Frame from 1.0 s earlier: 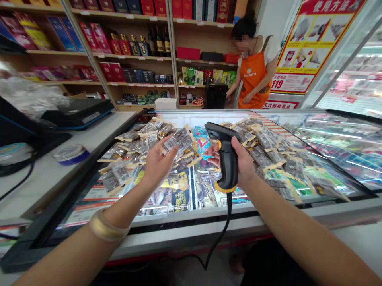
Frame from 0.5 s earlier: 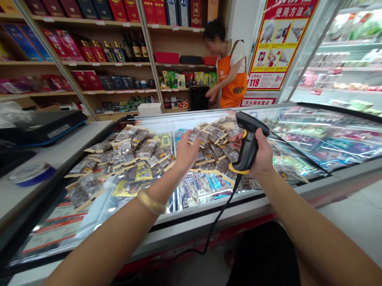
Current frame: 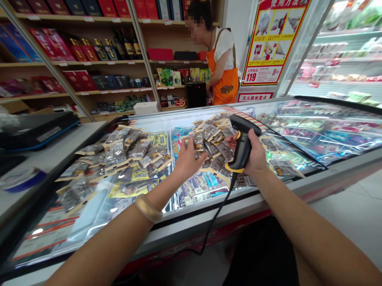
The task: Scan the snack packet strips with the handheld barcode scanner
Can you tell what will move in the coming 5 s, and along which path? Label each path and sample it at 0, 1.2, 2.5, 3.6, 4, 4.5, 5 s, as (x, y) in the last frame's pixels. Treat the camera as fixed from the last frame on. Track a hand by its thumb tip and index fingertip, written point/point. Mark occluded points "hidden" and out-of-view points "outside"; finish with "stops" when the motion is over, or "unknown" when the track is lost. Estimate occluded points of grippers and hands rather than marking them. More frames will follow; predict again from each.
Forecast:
black and yellow barcode scanner: (244, 142) (226, 140) (169, 160) (173, 156) (238, 137) (239, 140) (215, 139)
brown snack packet strip: hidden hidden (131, 144) (186, 138) (204, 136) (203, 140) (199, 143)
left hand: (207, 154)/(192, 137) (199, 156)/(190, 140) (140, 147)/(136, 143) unknown
right hand: (252, 127)/(236, 138) (233, 124)/(220, 136) (167, 144)/(162, 160) (172, 139)/(170, 157) (241, 121)/(230, 134) (243, 125)/(231, 131) (216, 121)/(205, 132)

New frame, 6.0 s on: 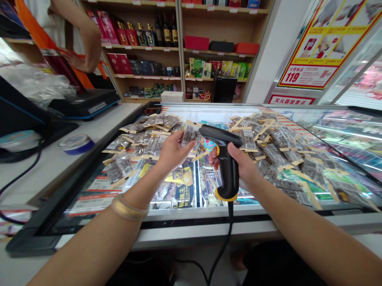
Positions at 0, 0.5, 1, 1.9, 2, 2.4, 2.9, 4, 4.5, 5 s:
black and yellow barcode scanner: (226, 158) (227, 157) (280, 133) (314, 135) (302, 132) (230, 149) (230, 157) (228, 161) (263, 146) (320, 159)
brown snack packet strip: (190, 135) (193, 138) (215, 120) (268, 130) (268, 130) hidden hidden hidden hidden hidden
brown snack packet strip: hidden hidden hidden hidden hidden (191, 145) (192, 141) (192, 141) (209, 135) (257, 151)
left hand: (197, 142)/(195, 139) (197, 145)/(197, 142) (212, 119)/(211, 117) (220, 127)/(212, 111) (203, 128)/(195, 113) (198, 151)/(184, 129) (195, 149)/(184, 121) (195, 145)/(195, 143) (212, 132)/(199, 115) (265, 165)/(265, 140)
right hand: (230, 141)/(216, 157) (228, 140)/(217, 157) (299, 114)/(264, 131) (335, 111)/(303, 126) (322, 108)/(290, 126) (232, 126)/(219, 145) (234, 140)/(220, 154) (230, 145)/(217, 161) (274, 129)/(250, 142) (334, 141)/(304, 152)

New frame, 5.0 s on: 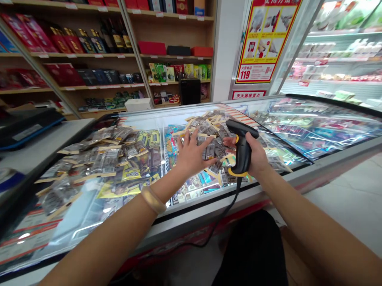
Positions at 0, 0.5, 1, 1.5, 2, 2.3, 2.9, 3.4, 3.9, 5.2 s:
black and yellow barcode scanner: (242, 146) (238, 142) (235, 143) (163, 161) (148, 179) (144, 188) (145, 188) (168, 171) (257, 156) (144, 182)
brown snack packet strip: (106, 160) (106, 160) (106, 160) (111, 161) (115, 161) (117, 161) (115, 161) (145, 159) (228, 136) hidden
left hand: (214, 158)/(212, 137) (215, 155)/(211, 133) (209, 166)/(205, 139) (116, 153)/(103, 141) (122, 161)/(116, 160) (118, 155)/(121, 154) (116, 156)/(121, 152) (146, 160)/(143, 153) (230, 156)/(227, 145) (89, 194)/(63, 185)
right hand: (246, 130)/(234, 142) (241, 125)/(229, 136) (239, 126)/(226, 137) (157, 143)/(154, 159) (139, 162)/(143, 178) (133, 173)/(139, 189) (133, 172)/(141, 188) (164, 153)/(162, 170) (263, 140)/(247, 152) (133, 164)/(137, 181)

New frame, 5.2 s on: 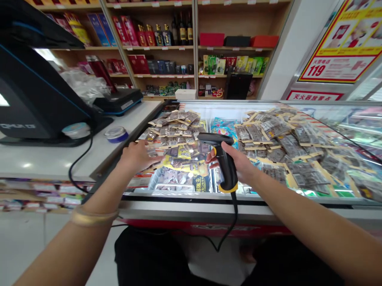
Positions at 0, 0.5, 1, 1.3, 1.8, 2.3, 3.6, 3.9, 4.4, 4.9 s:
black and yellow barcode scanner: (224, 160) (225, 164) (223, 165) (221, 167) (223, 168) (286, 152) (260, 144) (215, 153) (218, 159) (218, 159)
brown snack packet strip: (149, 153) (173, 151) (181, 141) (181, 141) (182, 142) (235, 141) (275, 165) stops
left hand: (164, 157)/(147, 146) (187, 140)/(182, 134) (185, 128)/(180, 124) (183, 128)/(177, 125) (183, 128)/(177, 125) (237, 127)/(232, 123) (200, 127)/(197, 120) (181, 139)/(171, 138) (183, 150)/(174, 138) (182, 152)/(168, 137)
right hand: (222, 141)/(214, 157) (221, 146)/(212, 162) (218, 149)/(212, 166) (214, 152)/(210, 167) (214, 152)/(211, 166) (293, 131)/(270, 148) (263, 122)/(246, 140) (212, 133)/(207, 151) (213, 141)/(208, 158) (211, 142)/(208, 158)

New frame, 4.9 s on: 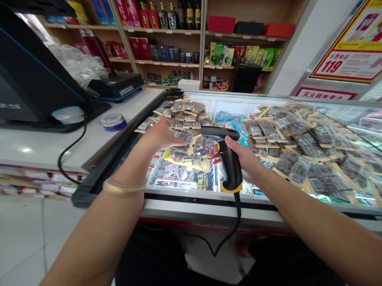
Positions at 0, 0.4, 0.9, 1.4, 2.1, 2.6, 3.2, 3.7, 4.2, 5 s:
black and yellow barcode scanner: (229, 156) (228, 158) (228, 162) (227, 164) (343, 148) (365, 158) (275, 137) (241, 151) (240, 154) (240, 156)
brown snack packet strip: (183, 141) (182, 131) (181, 137) (213, 135) (267, 132) (299, 150) hidden hidden hidden hidden
brown snack packet strip: hidden hidden hidden hidden hidden hidden hidden (165, 119) (183, 132) (195, 126)
left hand: (185, 145)/(171, 128) (187, 131)/(178, 122) (191, 128)/(182, 123) unknown
right hand: (223, 135)/(217, 153) (225, 137)/(217, 155) (221, 143)/(216, 162) (219, 145)/(214, 162) (374, 118)/(322, 138) outside/(346, 149) (280, 107)/(260, 132) (238, 128)/(230, 149) (237, 132)/(227, 151) (236, 135)/(225, 154)

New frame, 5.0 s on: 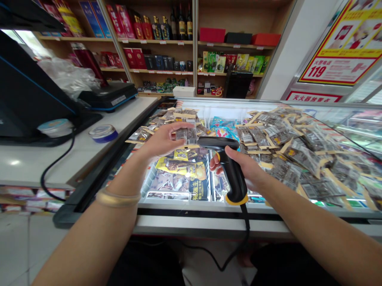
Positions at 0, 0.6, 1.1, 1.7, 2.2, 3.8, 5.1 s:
black and yellow barcode scanner: (230, 166) (242, 158) (368, 144) (348, 141) (235, 154) (232, 172) (355, 138)
brown snack packet strip: (186, 135) (204, 141) (297, 132) hidden hidden hidden hidden
brown snack packet strip: hidden hidden hidden hidden (183, 136) (184, 140) (279, 126)
left hand: (187, 142)/(195, 128) (204, 145)/(208, 131) (289, 140)/(297, 124) (230, 131)/(235, 126) (189, 141)/(179, 127) (184, 131)/(181, 129) (272, 126)/(275, 119)
right hand: (225, 145)/(216, 164) (244, 134)/(229, 154) outside/(346, 135) (370, 113)/(325, 132) (233, 131)/(224, 151) (225, 153)/(218, 172) (371, 109)/(343, 127)

